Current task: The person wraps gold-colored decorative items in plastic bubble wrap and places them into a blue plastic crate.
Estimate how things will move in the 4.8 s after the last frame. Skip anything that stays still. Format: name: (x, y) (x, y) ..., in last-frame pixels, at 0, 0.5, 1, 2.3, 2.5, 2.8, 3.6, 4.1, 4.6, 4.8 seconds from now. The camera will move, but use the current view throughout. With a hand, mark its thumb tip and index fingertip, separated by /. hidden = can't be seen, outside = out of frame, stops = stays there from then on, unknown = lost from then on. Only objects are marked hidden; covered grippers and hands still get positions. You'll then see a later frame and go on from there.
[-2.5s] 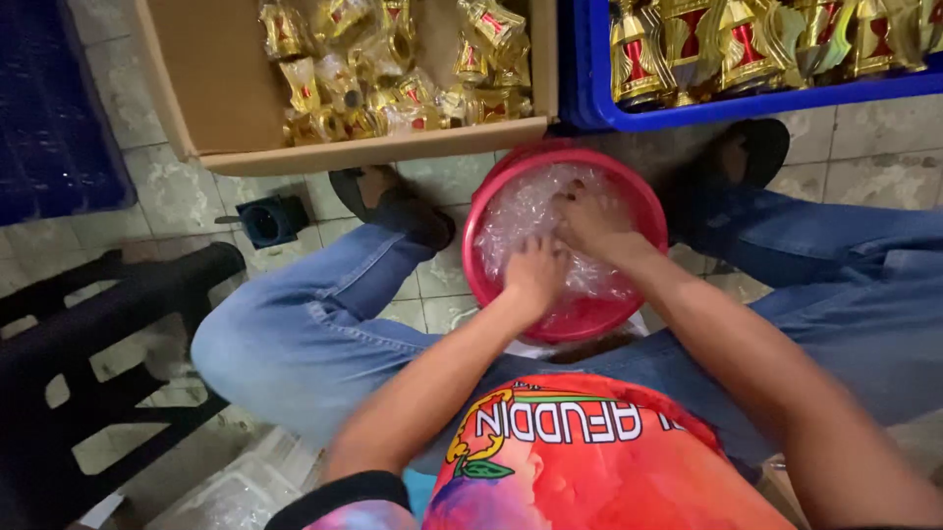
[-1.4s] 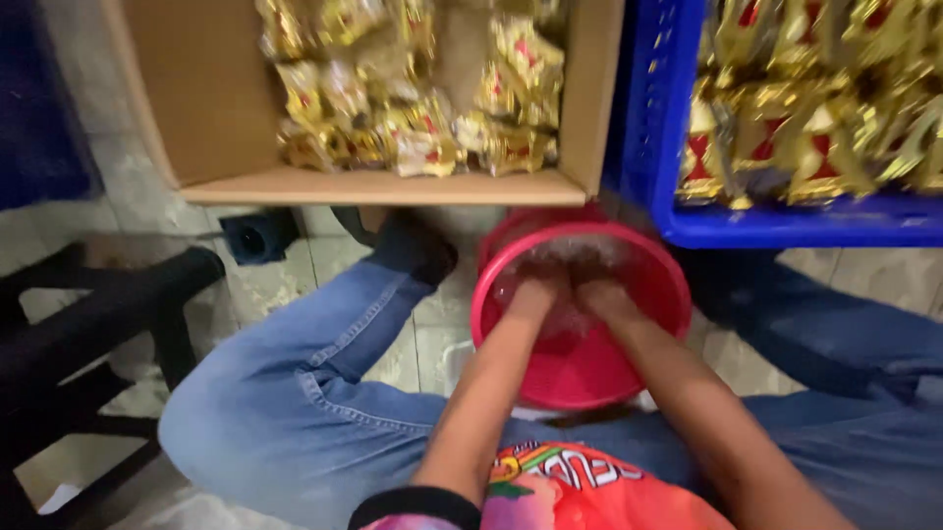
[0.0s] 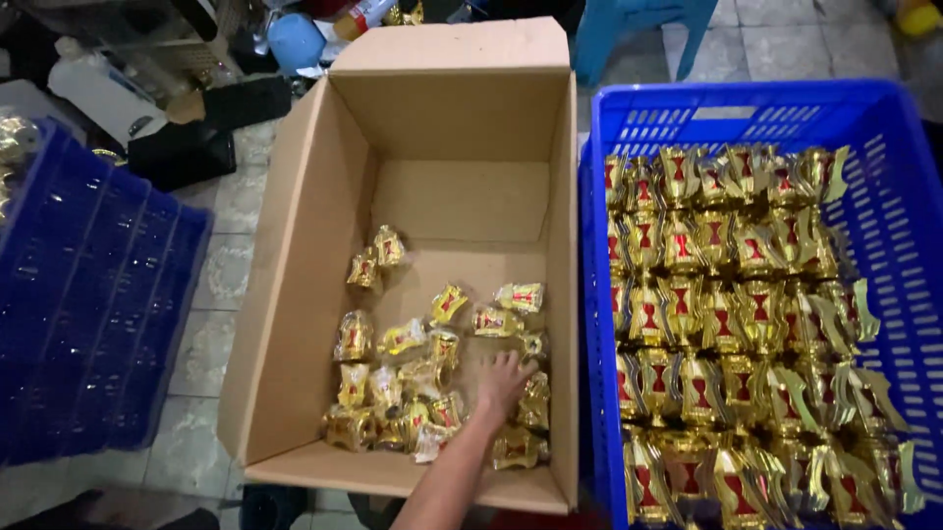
gold trophy ornament with red emblem: hidden (519, 374) (544, 514) (622, 495) (615, 482) (620, 499) (597, 502) (607, 500) (611, 467) (620, 454)
clear plastic wrapper: hidden (519, 374) (543, 505) (622, 495) (619, 487) (628, 503) (630, 524) (672, 484) (670, 470) (664, 465)
left hand: (520, 382)/(532, 369) (508, 383)/(506, 365) outside/(531, 456) (617, 488)/(623, 418) (601, 481)/(626, 419) outside/(632, 428) outside/(640, 451) (604, 524)/(644, 447) (612, 483)/(631, 412) (611, 489)/(617, 381)

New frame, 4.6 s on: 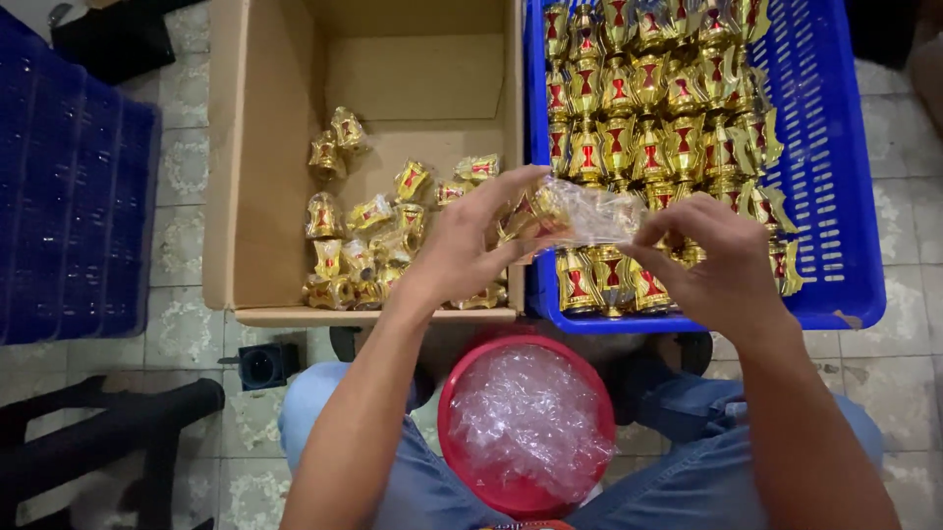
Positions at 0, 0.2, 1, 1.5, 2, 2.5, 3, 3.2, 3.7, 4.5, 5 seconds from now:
gold trophy ornament with red emblem: (533, 216) (543, 216) (575, 213) (579, 213) (583, 214) (575, 215) (560, 228) (566, 221) (566, 220) (574, 215) (573, 210)
clear plastic wrapper: (579, 215) (579, 222) (601, 212) (608, 213) (615, 215) (610, 215) (602, 208) (603, 202) (617, 209) (622, 204) (619, 200)
left hand: (537, 238)/(548, 170) (540, 254)/(540, 154) (541, 240)/(559, 192) (544, 241)/(559, 191) (546, 250)/(565, 190) (551, 255)/(560, 188) (579, 278)/(552, 187) (567, 262)/(547, 212) (554, 214)/(537, 199) (576, 241)/(554, 191) (569, 204)/(542, 184)
right hand: (619, 253)/(640, 245) (622, 273)/(611, 266) (631, 209)/(628, 224) (616, 250)/(606, 232) (605, 259)/(609, 237) (632, 218)/(585, 236) (617, 243)/(609, 242) (639, 220)/(610, 250) (628, 241)/(607, 242) (636, 224)/(645, 223) (673, 206)/(625, 244)

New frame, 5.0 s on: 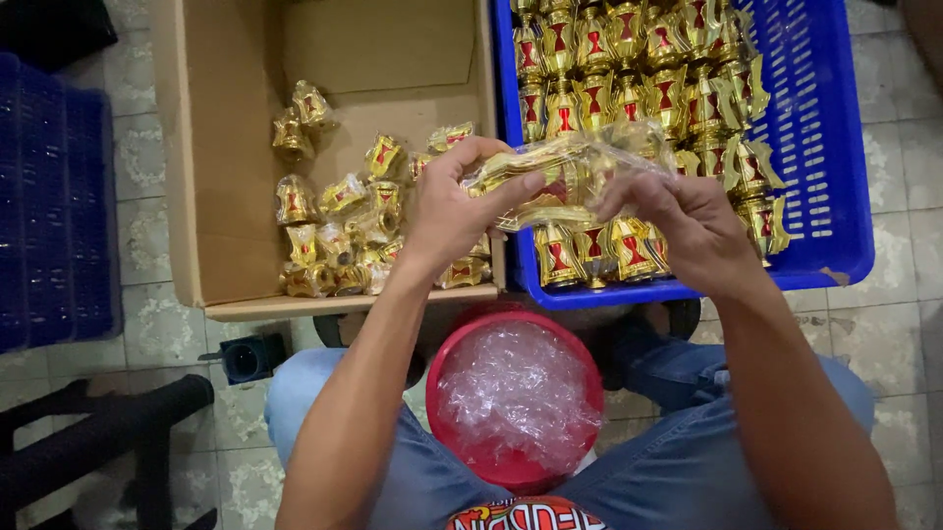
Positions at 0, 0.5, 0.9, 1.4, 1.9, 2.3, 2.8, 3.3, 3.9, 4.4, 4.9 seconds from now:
gold trophy ornament with red emblem: (541, 183) (535, 184) (534, 180) (543, 182) (552, 179) (544, 180) (547, 176) (544, 160) (572, 194) (551, 200) (594, 179)
clear plastic wrapper: (589, 169) (580, 177) (581, 178) (590, 182) (607, 172) (590, 172) (591, 169) (612, 151) (620, 210) (597, 218) (631, 196)
left hand: (535, 177)/(508, 155) (524, 167)/(504, 154) (511, 153)/(487, 151) (513, 154)/(513, 174) (552, 202)/(522, 168) (532, 173)/(508, 169) (538, 165)/(511, 158) (492, 145)/(513, 132) (528, 214)/(557, 153) (511, 156)/(520, 148) (531, 186)/(528, 141)
right hand: (647, 173)/(598, 217) (619, 204)/(583, 226) (596, 232)/(581, 222) (585, 251)/(565, 219) (651, 188)/(625, 187) (627, 199)/(607, 207) (613, 205)/(606, 217) (721, 156)/(719, 170) (606, 251)/(622, 161) (570, 241)/(603, 182) (620, 223)/(663, 130)

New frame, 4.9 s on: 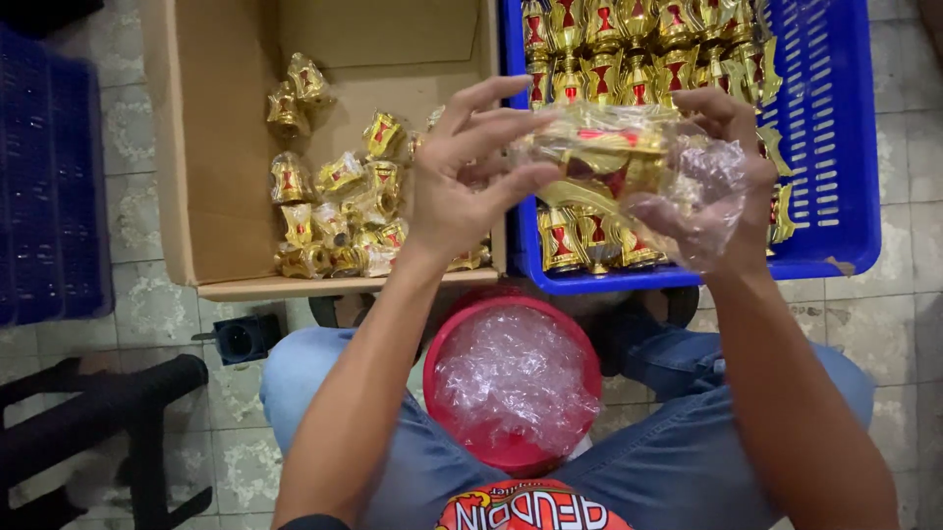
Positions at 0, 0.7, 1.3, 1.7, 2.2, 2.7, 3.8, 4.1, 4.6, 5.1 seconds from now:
gold trophy ornament with red emblem: (607, 156) (556, 144) (554, 186) (553, 195) (554, 191) (561, 165) (598, 149) (591, 162) (577, 195) (572, 195)
clear plastic wrapper: (645, 174) (597, 145) (602, 187) (596, 196) (589, 201) (608, 171) (646, 161) (635, 165) (623, 187) (615, 193)
left hand: (542, 161)/(540, 114) (476, 103)/(488, 138) (521, 118)/(520, 133) (534, 137)/(502, 204) (525, 135)/(490, 202) (499, 118)/(508, 117) (563, 180)/(561, 140) (550, 163)/(558, 150) (528, 173)/(533, 166) (521, 151)/(533, 146)
right hand: (632, 203)/(679, 105) (636, 156)/(635, 137) (615, 176)/(593, 151) (606, 192)/(598, 166) (566, 235)/(569, 208) (589, 211)/(619, 123) (614, 187)/(660, 108) (614, 191)/(636, 121) (606, 200)/(605, 157) (604, 230)/(608, 184)

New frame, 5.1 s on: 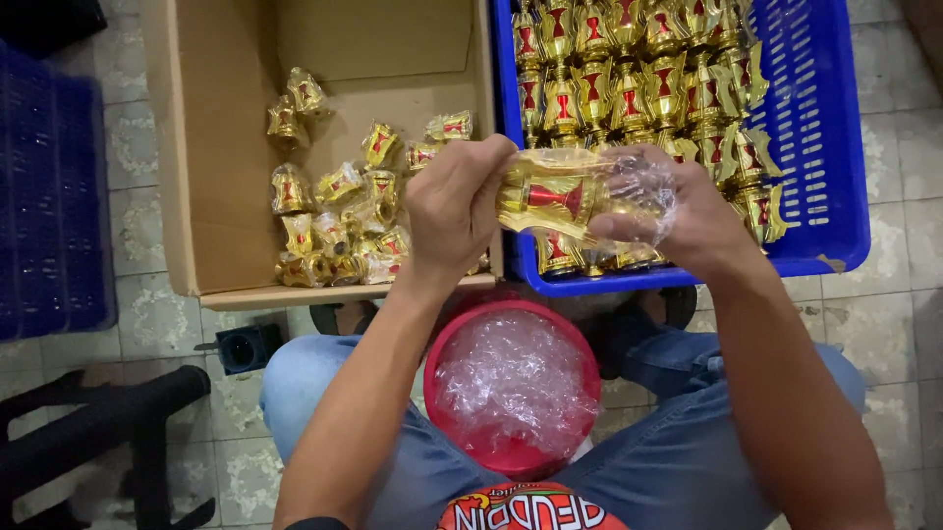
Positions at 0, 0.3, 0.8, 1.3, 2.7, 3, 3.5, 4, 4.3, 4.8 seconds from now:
gold trophy ornament with red emblem: (560, 197) (559, 189) (555, 190) (616, 151) (672, 233) (674, 238) (678, 227) stops
clear plastic wrapper: (601, 194) (600, 192) (586, 199) (507, 151) (440, 183) (428, 220) (505, 365) (510, 366) (512, 365) (519, 366)
left hand: (508, 156)/(520, 150) (518, 163)/(523, 160) (498, 141)/(502, 151) (390, 98)/(402, 102) (335, 103)/(345, 117) (337, 130)/(345, 143) (480, 298)/(475, 288) (504, 413)/(510, 382) (525, 371)/(499, 363) (519, 375)/(522, 369)
right hand: (592, 231)/(596, 187) (578, 229)/(584, 180) (568, 239)/(591, 167) (622, 197)/(649, 133) (637, 205)/(651, 196) (652, 213)/(645, 190) (683, 203)/(700, 170) (557, 447)/(523, 412) (532, 380)/(524, 367) (525, 386)/(536, 380)

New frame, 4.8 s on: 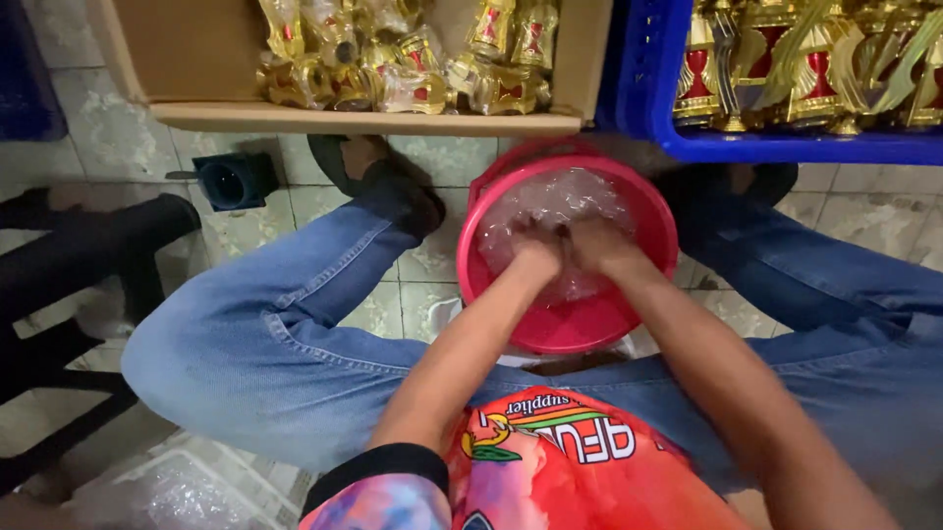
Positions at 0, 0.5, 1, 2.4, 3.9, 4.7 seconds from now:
clear plastic wrapper: (560, 228) (560, 239) (565, 251) stops
gold trophy ornament in clear plastic: (510, 91) (510, 91) (510, 91) (610, 155) outside outside
left hand: (567, 241)/(568, 233) (569, 321)/(575, 283) (478, 79)/(480, 75) (677, 219)/outside outside outside
right hand: (567, 253)/(579, 246) (662, 274)/(646, 227) (647, 253)/(655, 228) (600, 314)/outside outside outside

